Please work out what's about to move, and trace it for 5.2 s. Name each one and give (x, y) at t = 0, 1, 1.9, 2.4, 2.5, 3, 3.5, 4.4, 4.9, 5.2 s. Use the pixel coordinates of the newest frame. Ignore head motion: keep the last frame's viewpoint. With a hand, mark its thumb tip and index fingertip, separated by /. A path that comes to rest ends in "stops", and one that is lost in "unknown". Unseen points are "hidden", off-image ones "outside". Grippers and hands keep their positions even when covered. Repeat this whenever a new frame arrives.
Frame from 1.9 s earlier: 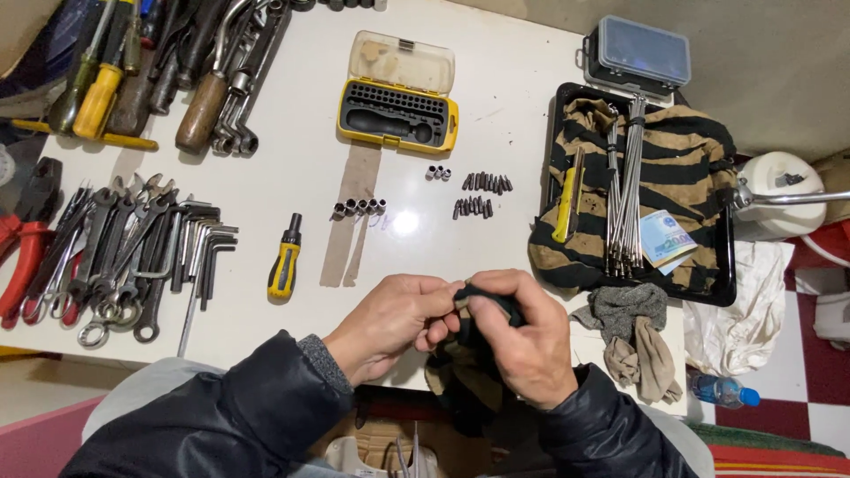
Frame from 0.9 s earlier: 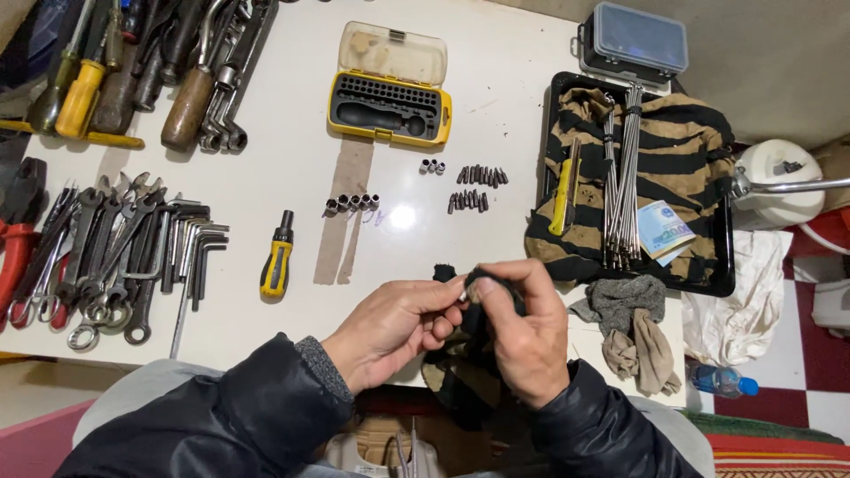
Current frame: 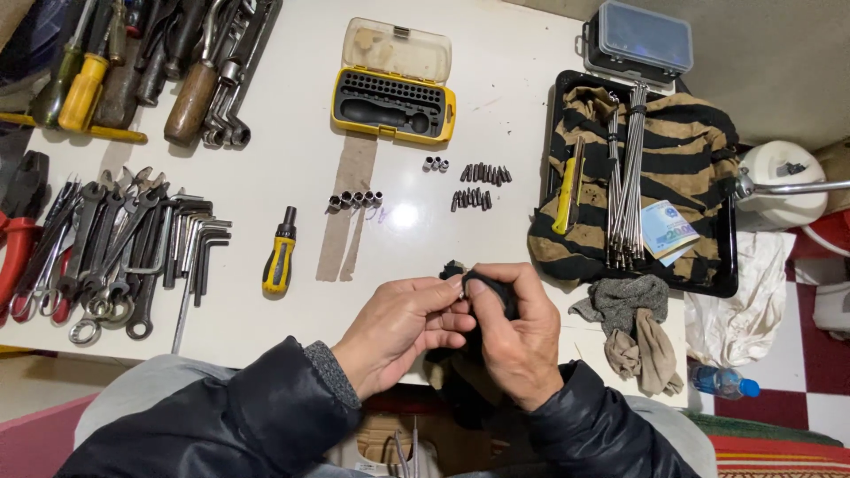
left hand: (464, 283)/(469, 296) (460, 280)/(473, 290) (461, 279)/(476, 279) (457, 281)/(470, 288) (466, 285)/(472, 298) (466, 277)/(482, 279) (460, 275)/(476, 278) (462, 277)/(474, 288) (462, 283)/(474, 288) (456, 275)/(473, 275)
right hand: (476, 288)/(477, 277) (482, 291)/(477, 273) (471, 297)/(463, 287) (468, 296)/(463, 284) (484, 285)/(482, 272) (488, 288)/(482, 273) (469, 298)/(461, 285) (481, 286)/(474, 268) (480, 287)/(476, 271) (470, 296)/(462, 283)

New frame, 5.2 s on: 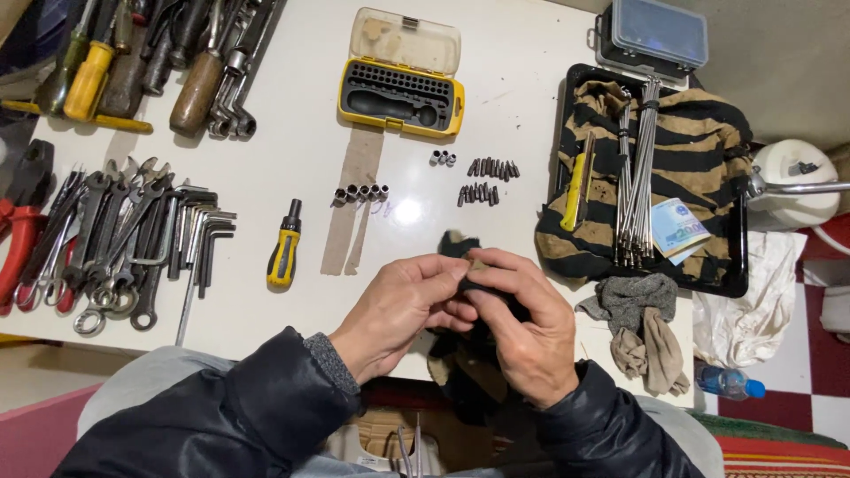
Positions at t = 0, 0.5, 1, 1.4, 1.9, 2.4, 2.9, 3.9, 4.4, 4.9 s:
left hand: (464, 270)/(480, 271) (472, 283)/(482, 280) (474, 275)/(488, 275) (476, 276)/(485, 279) (473, 271)/(483, 275) (466, 274)/(468, 274) (475, 286)/(476, 277) (462, 282)/(462, 298) (468, 291)/(465, 295) (457, 264)/(458, 284)
right hand: (478, 292)/(470, 278) (494, 281)/(491, 264) (498, 277)/(496, 261) (502, 275)/(501, 260) (502, 275)/(502, 258) (489, 282)/(484, 263) (486, 290)/(484, 274) (475, 306)/(475, 292) (481, 300)/(485, 285) (487, 291)/(464, 266)

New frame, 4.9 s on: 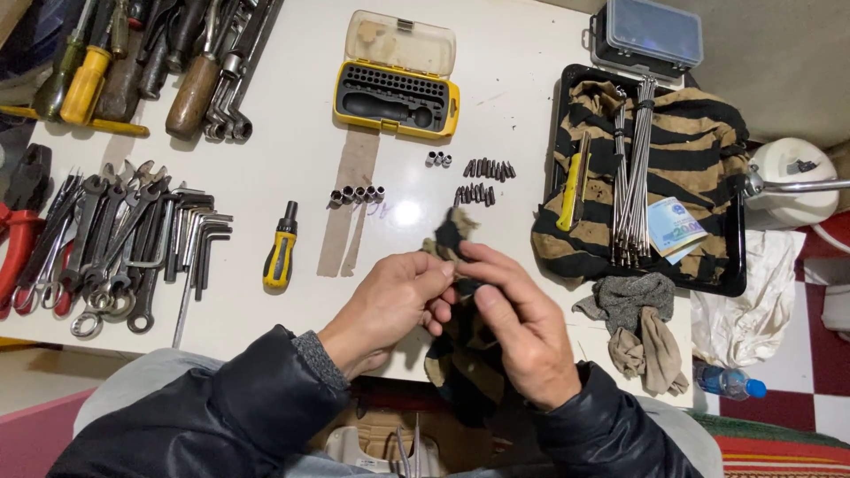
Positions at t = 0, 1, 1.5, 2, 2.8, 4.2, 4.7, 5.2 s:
black and tan striped rag: (466, 332) (464, 351) (470, 353) (477, 352) (475, 350) (476, 326) (470, 348) (471, 349)
small metal socket: hidden hidden hidden hidden hidden (447, 259) (457, 278) (467, 296)
left hand: (454, 267)/(455, 287) (463, 281)/(462, 293) (465, 285)/(464, 295) (468, 294)/(466, 303) (464, 295)/(460, 301) (442, 252)/(465, 245) (459, 285)/(462, 280) (467, 291)/(467, 294)
right hand: (483, 294)/(460, 269) (474, 303)/(471, 293) (474, 304)/(475, 294) (482, 306)/(492, 301) (479, 304)/(485, 299) (497, 286)/(503, 260) (470, 299)/(466, 279) (478, 288)/(477, 273)

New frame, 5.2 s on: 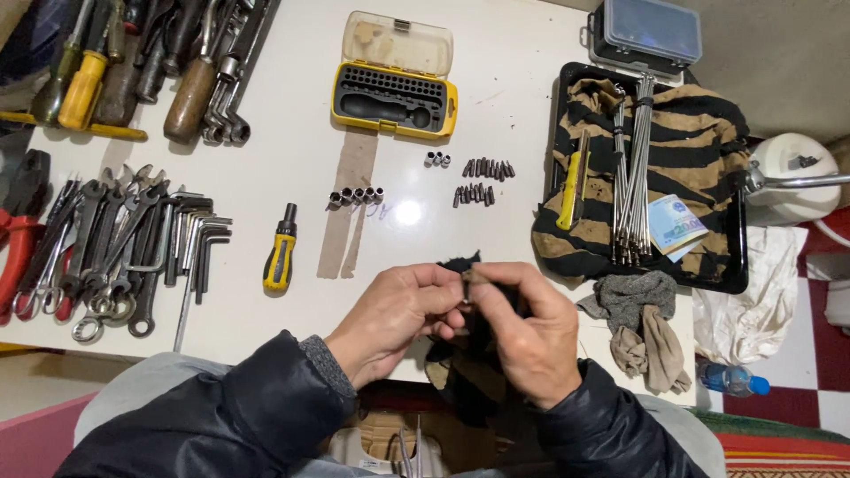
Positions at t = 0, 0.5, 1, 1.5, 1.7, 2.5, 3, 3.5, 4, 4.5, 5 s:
right hand: (477, 289)/(475, 274) (482, 286)/(478, 274) (485, 282)/(478, 267) (498, 276)/(495, 262) (469, 298)/(463, 283) (477, 293)/(467, 280) (481, 292)/(471, 283) (493, 279)/(488, 267) (484, 278)/(477, 260) (483, 283)/(481, 263) (496, 277)/(496, 258)

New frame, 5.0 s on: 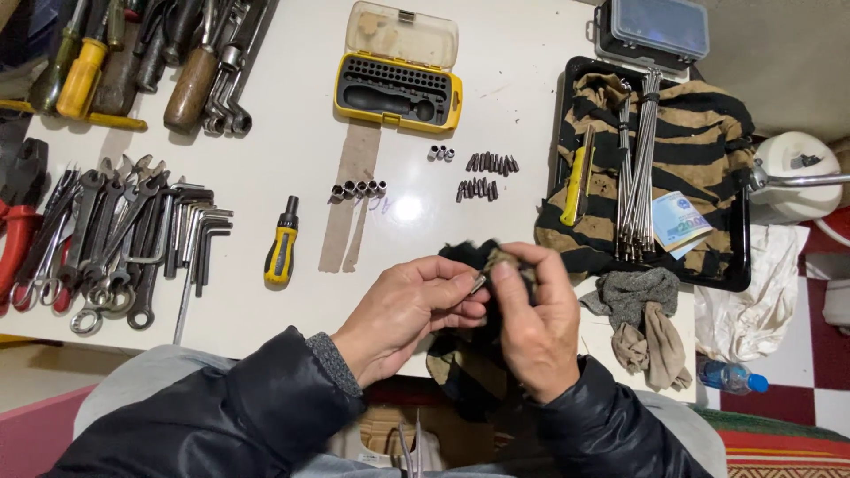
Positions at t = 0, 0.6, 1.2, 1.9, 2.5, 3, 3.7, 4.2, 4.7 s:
left hand: (474, 280)/(477, 281) (466, 270)/(473, 278) (459, 273)/(464, 277) (463, 282)/(462, 299) (468, 285)/(458, 303) (465, 279)/(465, 288) (464, 274)/(467, 279) (466, 273)/(467, 282) (468, 280)/(473, 283)
right hand: (502, 271)/(502, 252) (514, 267)/(507, 251) (480, 289)/(480, 272) (485, 295)/(478, 286) (483, 296)/(478, 292) (489, 282)/(483, 280) (488, 290)/(487, 272) (488, 288)/(486, 288) (493, 291)/(481, 282)

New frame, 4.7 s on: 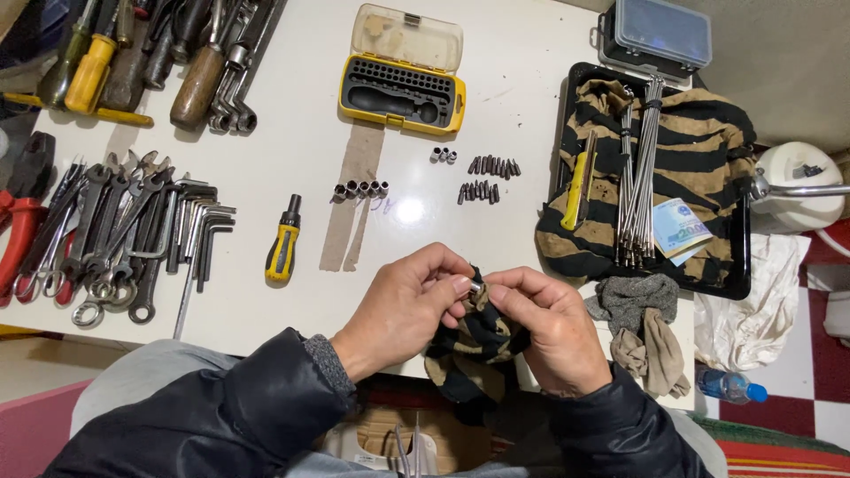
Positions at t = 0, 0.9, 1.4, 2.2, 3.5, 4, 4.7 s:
black and tan striped rag: (478, 343) (472, 354) (469, 353) (478, 327) (495, 339) (493, 363) (477, 371)
small metal socket: (475, 287) (472, 309) (467, 310) hidden hidden (484, 331) (466, 318)
left hand: (468, 281)/(473, 284) (468, 296)/(463, 307) (466, 301)/(459, 306) (467, 274)/(464, 284) (487, 306)/(489, 292) (477, 306)/(471, 326) (472, 310)/(454, 337)
right hand: (493, 293)/(481, 284) (488, 307)/(478, 302) (489, 309)/(476, 305) (488, 297)/(487, 271) (500, 296)/(509, 283) (508, 335)/(502, 329) (492, 344)/(486, 343)

